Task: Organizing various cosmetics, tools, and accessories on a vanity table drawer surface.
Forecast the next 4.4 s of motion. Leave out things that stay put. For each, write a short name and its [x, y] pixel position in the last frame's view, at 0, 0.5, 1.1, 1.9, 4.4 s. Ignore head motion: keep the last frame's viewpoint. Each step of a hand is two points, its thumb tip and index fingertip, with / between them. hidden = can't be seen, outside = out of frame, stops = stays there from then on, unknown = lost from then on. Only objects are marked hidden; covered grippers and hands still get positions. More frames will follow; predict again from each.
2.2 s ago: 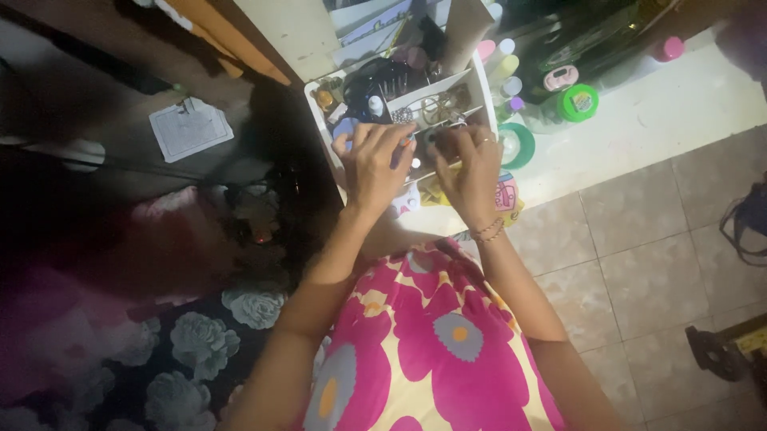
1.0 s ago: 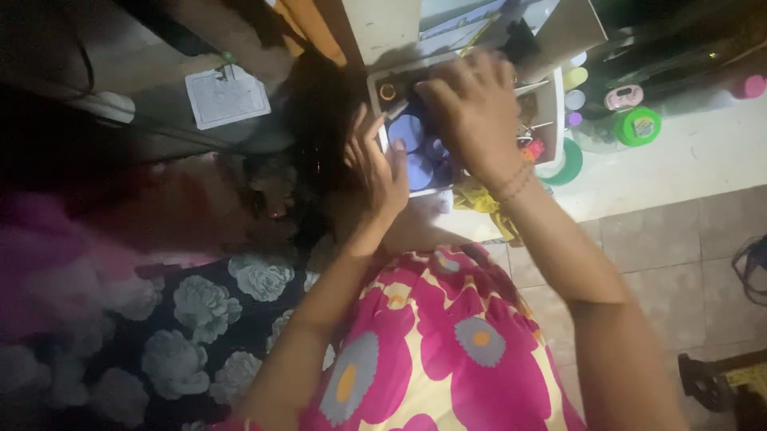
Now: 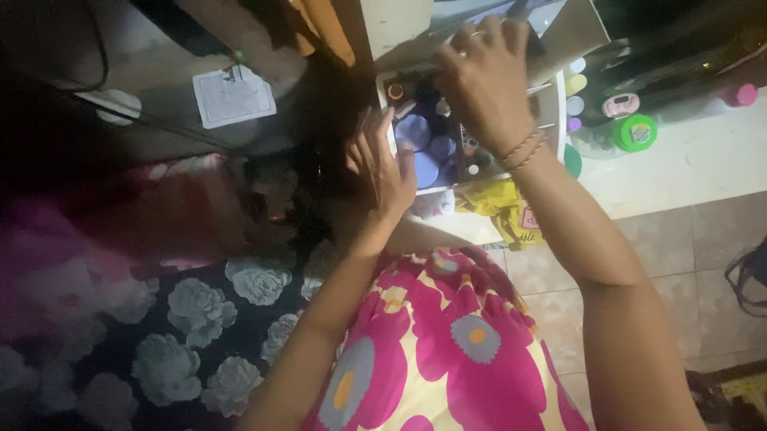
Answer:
black-framed eyeglasses: hidden [441, 72] [448, 178] [560, 337] outside
left hand: [406, 143]/[388, 108] [408, 139]/[386, 106] [427, 183]/[471, 152] [565, 323]/[581, 308] outside
right hand: [447, 79]/[444, 59] [466, 82]/[471, 65] [477, 230]/[484, 209] [614, 317]/[581, 324] outside

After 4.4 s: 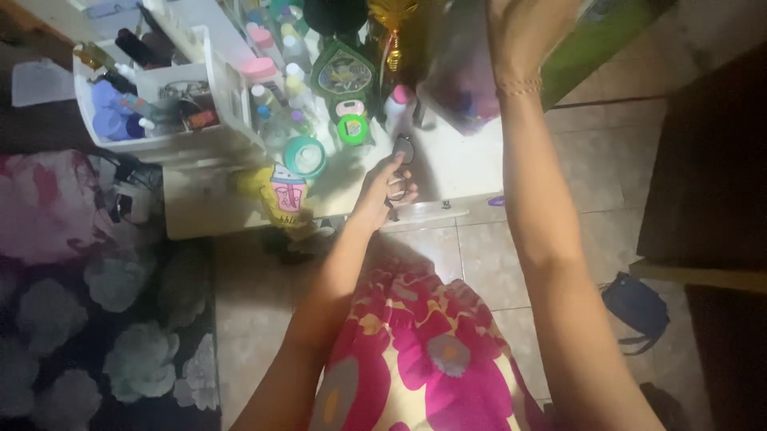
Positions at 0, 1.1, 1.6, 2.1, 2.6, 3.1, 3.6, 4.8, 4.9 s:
black-framed eyeglasses: [399, 168] [440, 170] [450, 186] [465, 208] [472, 187] [483, 125] [479, 126] [444, 159] [443, 161]
pink, blue and orange toy keychain: hidden hidden hidden hidden [546, 30] [546, 30] [546, 30] outside outside
white cabinet door: [587, 57] [623, 155] outside stops
translucent plastic bag: [461, 72] [627, 154] [698, 157] stops
left hand: [399, 159]/[403, 158] [437, 185]/[435, 172] [441, 207]/[437, 191] [444, 221]/[450, 200] [456, 198]/[461, 176] [461, 188]/[451, 171] [450, 197]/[459, 179] [446, 150]/[455, 142] [443, 151]/[454, 143]
right hand: outside/[516, 1] [734, 140]/[746, 110] outside [484, 221]/[492, 195] [493, 191]/[493, 180] [505, 134]/[511, 130] [496, 124]/[504, 108] outside unknown

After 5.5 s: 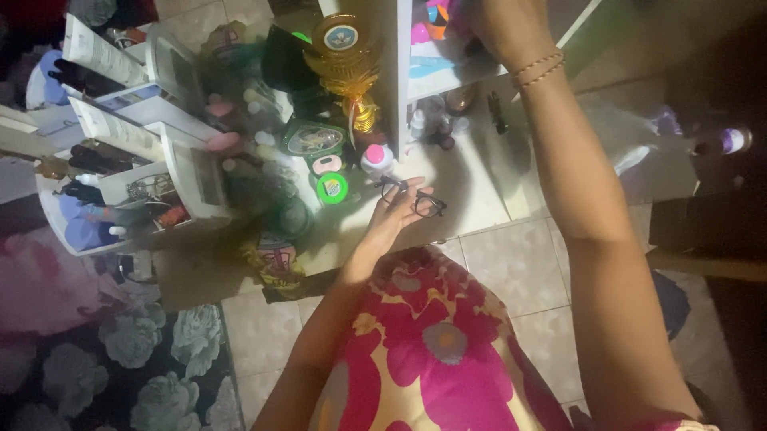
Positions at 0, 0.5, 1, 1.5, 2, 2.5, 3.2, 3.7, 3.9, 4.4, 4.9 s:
black-framed eyeglasses: [412, 198] [406, 201] [390, 192] [411, 168] [421, 127] outside outside outside outside [472, 0] outside
pink, blue and orange toy keychain: [433, 20] [499, 89] [484, 126] [464, 173] [464, 173] [464, 173] [464, 173] [464, 173] [464, 173] [464, 173] [461, 185]
left hand: [410, 188]/[421, 179] [402, 193]/[411, 184] [383, 184]/[388, 177] [407, 172]/[411, 151] [424, 145]/[426, 116] [444, 133]/[446, 107] [439, 144]/[440, 116] [437, 147]/[442, 121] [437, 147]/[441, 122] [435, 150]/[439, 128] [428, 143]/[434, 125]
right hand: [460, 36]/[464, 33] [562, 87]/[556, 72] [450, 189]/[450, 183] [444, 166]/[445, 158] [456, 142]/[447, 124] [505, 17]/[503, 8] [491, 14]/outside [494, 12]/outside [491, 11]/outside [488, 6]/outside [466, 156]/[466, 146]

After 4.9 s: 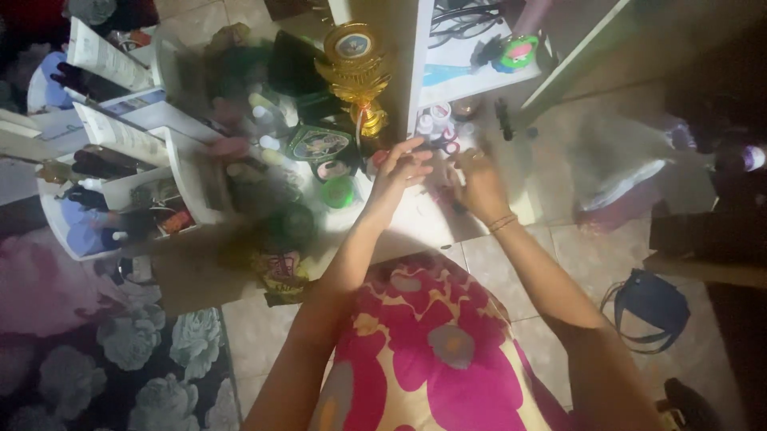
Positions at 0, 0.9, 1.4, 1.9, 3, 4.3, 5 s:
pink, blue and orange toy keychain: [441, 207] [446, 207] hidden hidden hidden [393, 284] [393, 284]
green keychain with light blue strap: [489, 57] [502, 44] [501, 24] [507, 47] [486, 48] [455, 86] hidden
left hand: [415, 159]/[420, 140] [500, 73]/[497, 17] [496, 48]/outside [507, 68]/[518, 22] [446, 97]/[451, 43] [422, 202]/[417, 172] [384, 348]/[375, 329]
right hand: [453, 170]/[453, 161] [455, 207]/[455, 196] [425, 203]/[430, 194] [423, 218]/[429, 205] [422, 215]/[425, 204] [430, 251]/[429, 235] [424, 340]/[430, 326]

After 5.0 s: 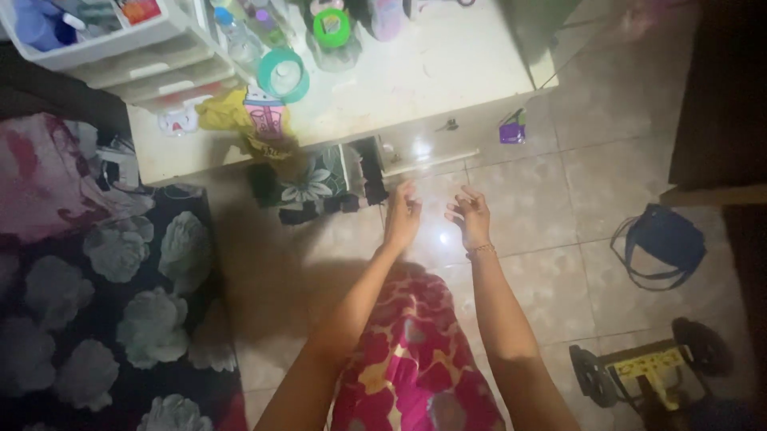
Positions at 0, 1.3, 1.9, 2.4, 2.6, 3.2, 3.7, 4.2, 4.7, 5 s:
pink, blue and orange toy keychain: [402, 176] [402, 176] [403, 178] [402, 183] [408, 196] [418, 154] [418, 69] outside outside outside
left hand: [418, 199]/[410, 177] [395, 165]/[385, 156] [394, 161]/[393, 160] [389, 166]/[390, 168] [392, 175]/[391, 178] [406, 143]/[411, 129] [406, 56]/[410, 31] outside outside outside
right hand: [460, 197]/[466, 185] [411, 162]/[416, 152] [402, 161]/[407, 154] [404, 167]/[408, 164] [406, 185]/[410, 180] [404, 179]/[418, 137] [418, 97]/[429, 61] outside outside outside

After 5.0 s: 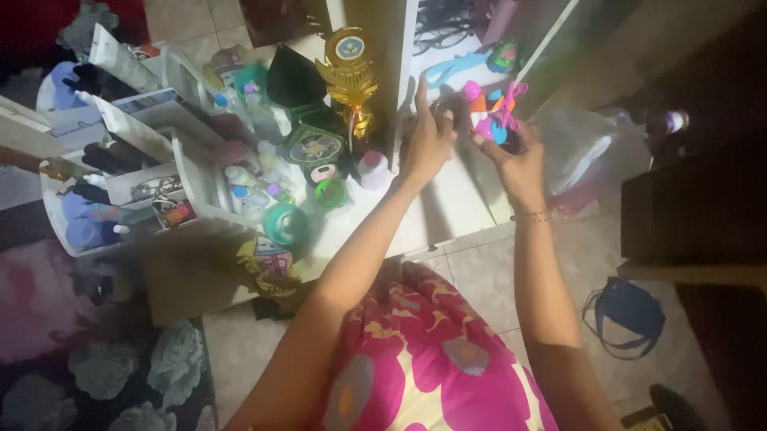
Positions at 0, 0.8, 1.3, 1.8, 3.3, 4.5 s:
pink, blue and orange toy keychain: [493, 111] [477, 63] [435, 45] stops
green keychain with light blue strap: [477, 62] [445, 88] [452, 87] [454, 86] [454, 78] [486, 60]
left hand: [449, 114]/[420, 74] [446, 101]/[440, 86] [455, 93]/[447, 82] [457, 95]/[450, 81] [456, 99]/[437, 77] [460, 91]/[454, 77]
right hand: [476, 141]/[489, 120] [475, 90]/[489, 47] [459, 69]/[449, 23] [456, 73]/[449, 30] [454, 62]/[470, 22] [501, 63]/[533, 26]

